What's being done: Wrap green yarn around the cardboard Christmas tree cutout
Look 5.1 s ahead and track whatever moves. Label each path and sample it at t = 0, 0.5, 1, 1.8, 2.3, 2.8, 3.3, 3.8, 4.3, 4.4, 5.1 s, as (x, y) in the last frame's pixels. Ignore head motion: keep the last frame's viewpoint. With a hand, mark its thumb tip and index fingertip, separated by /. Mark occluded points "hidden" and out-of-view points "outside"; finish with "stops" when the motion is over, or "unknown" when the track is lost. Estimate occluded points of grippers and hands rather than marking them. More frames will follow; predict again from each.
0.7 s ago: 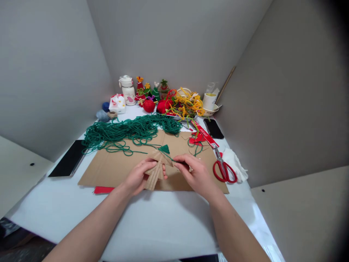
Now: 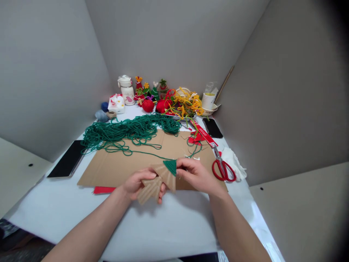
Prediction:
cardboard Christmas tree cutout: (162, 178) (164, 192) (166, 199) (161, 164) (162, 164) (163, 167) (170, 195) (162, 165) (160, 162) (160, 162) (166, 180)
green yarn strand: (176, 164) (171, 174) (169, 179) (172, 161) (174, 159) (174, 164) (168, 176) (170, 163) (173, 159) (175, 158) (179, 164)
left hand: (155, 176)/(165, 178) (158, 190)/(170, 188) (162, 197)/(172, 197) (159, 165)/(163, 165) (159, 165)/(160, 162) (160, 169)/(164, 166) (169, 196)/(173, 200) (161, 165)/(163, 164) (159, 162)/(159, 160) (159, 162)/(160, 161) (162, 178)/(168, 175)
right hand: (176, 171)/(174, 174) (175, 178)/(172, 182) (171, 179)/(172, 180) (178, 165)/(173, 164) (179, 162)/(175, 163) (175, 168)/(173, 169) (173, 174)/(172, 177) (176, 166)/(172, 166) (179, 161)/(177, 164) (181, 159)/(179, 163) (176, 171)/(173, 174)

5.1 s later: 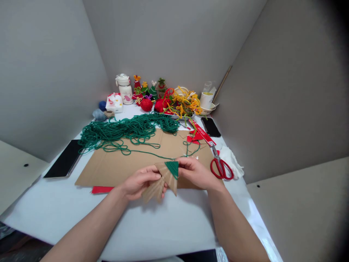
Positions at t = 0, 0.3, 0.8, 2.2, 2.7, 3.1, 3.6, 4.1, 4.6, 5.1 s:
cardboard Christmas tree cutout: (165, 178) (169, 196) (170, 191) (159, 162) (168, 185) (169, 195) (170, 193) (158, 160) stops
green yarn strand: (177, 163) (166, 175) (166, 173) (173, 158) (172, 167) (167, 176) (167, 175) (167, 161) (170, 159) (173, 158)
left hand: (161, 177)/(167, 174) (167, 195)/(173, 194) (169, 189)/(173, 191) (157, 162)/(158, 160) (164, 183)/(169, 182) (167, 195)/(171, 195) (169, 192)/(173, 194) (158, 163)/(161, 162) (155, 160)/(158, 160) (157, 161)/(157, 159)
right hand: (175, 170)/(171, 172) (171, 175)/(168, 178) (170, 174)/(168, 176) (178, 159)/(177, 161) (174, 173)/(172, 177) (171, 176)/(169, 180) (171, 174)/(170, 175) (173, 166)/(168, 165) (175, 162)/(172, 163) (177, 160)/(175, 162)

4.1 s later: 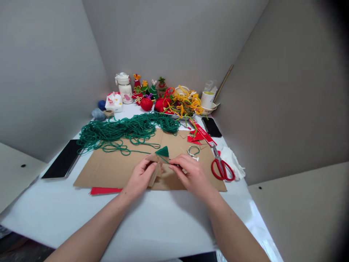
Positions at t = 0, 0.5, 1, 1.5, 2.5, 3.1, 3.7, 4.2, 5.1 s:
cardboard Christmas tree cutout: (158, 161) (156, 160) (158, 162) (161, 167) (168, 184) (156, 161) (159, 164) (167, 188) (159, 162)
green yarn strand: (167, 162) (170, 160) (173, 159) (175, 165) (168, 173) (169, 161) (174, 162) (171, 168) (167, 164)
left hand: (157, 164)/(161, 163) (155, 161)/(158, 160) (157, 162)/(157, 160) (159, 169)/(161, 166) (167, 183)/(172, 185) (156, 160)/(157, 160) (157, 164)/(159, 162) (165, 186)/(169, 186) (159, 164)/(161, 164)
right hand: (173, 167)/(169, 166) (176, 163)/(172, 164) (177, 161)/(175, 163) (176, 166)/(174, 168) (173, 173)/(169, 175) (175, 164)/(173, 166) (178, 163)/(176, 165) (175, 171)/(171, 176) (173, 168)/(169, 169)

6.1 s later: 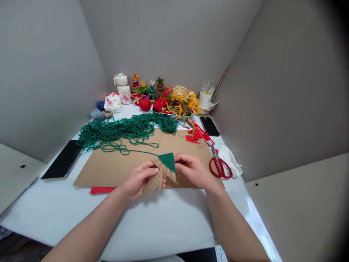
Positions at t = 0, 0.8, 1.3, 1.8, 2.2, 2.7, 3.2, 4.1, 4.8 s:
cardboard Christmas tree cutout: (162, 170) (169, 198) (161, 164) (156, 160) (138, 167) (129, 166) (143, 152) (152, 162) (160, 187)
green yarn strand: (174, 162) (164, 175) (164, 160) (163, 162) (154, 168) (152, 172) (153, 174) (166, 163) (166, 170)
left hand: (160, 170)/(163, 167) (170, 198)/(172, 201) (159, 169)/(165, 168) (150, 167)/(157, 160) (124, 179)/(137, 167) (116, 178)/(129, 166) (140, 159)/(147, 152) (150, 162)/(152, 161) (156, 182)/(160, 185)
right hand: (175, 165)/(172, 168) (168, 177)/(166, 179) (170, 168)/(164, 165) (168, 168)/(165, 166) (161, 173)/(160, 173) (160, 177)/(160, 179) (158, 177)/(157, 178) (169, 165)/(171, 170) (169, 177)/(167, 182)

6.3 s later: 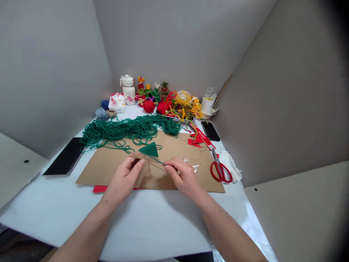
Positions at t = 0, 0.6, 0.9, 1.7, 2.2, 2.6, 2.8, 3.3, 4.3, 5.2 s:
cardboard Christmas tree cutout: (145, 159) (151, 162) (155, 170) (163, 195) (143, 168) (143, 163) (144, 163) (149, 166) (160, 175) (160, 174)
green yarn strand: (162, 164) (167, 165) (169, 171) (162, 178) (145, 174) (154, 170) (159, 166) (163, 167) (173, 185) (170, 187)
left hand: (144, 160)/(146, 161) (149, 162)/(151, 163) (152, 165)/(152, 170) (159, 191)/(156, 199) (141, 178)/(142, 174) (142, 164)/(144, 167) (142, 162)/(145, 164) (147, 165)/(147, 167) (159, 175)/(161, 176) (160, 177)/(162, 175)
right hand: (167, 167)/(163, 168) (171, 165)/(169, 170) (169, 172)/(167, 175) (163, 182)/(166, 184) (155, 185)/(145, 178) (159, 174)/(154, 172) (164, 169)/(160, 168) (166, 168)/(165, 172) (174, 161)/(169, 159) (166, 168)/(167, 172)

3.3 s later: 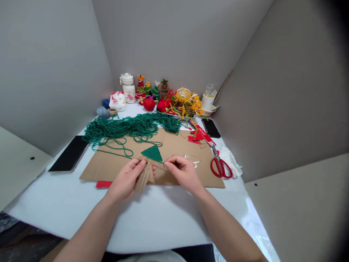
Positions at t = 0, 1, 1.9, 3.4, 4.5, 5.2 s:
cardboard Christmas tree cutout: (149, 162) (160, 170) (160, 169) (161, 176) (140, 213) (144, 197)
green yarn strand: (163, 163) (173, 180) (171, 182) (147, 167) (133, 148) (179, 135)
left hand: (147, 161)/(148, 163) (160, 170)/(161, 171) (160, 172)/(163, 171) (159, 176)/(164, 174) (130, 224)/(151, 208) (135, 204)/(153, 188)
right hand: (166, 164)/(166, 167) (174, 157)/(170, 155) (166, 164)/(167, 168) (165, 170)/(163, 171) (138, 147)/(136, 148) (177, 126)/(176, 121)

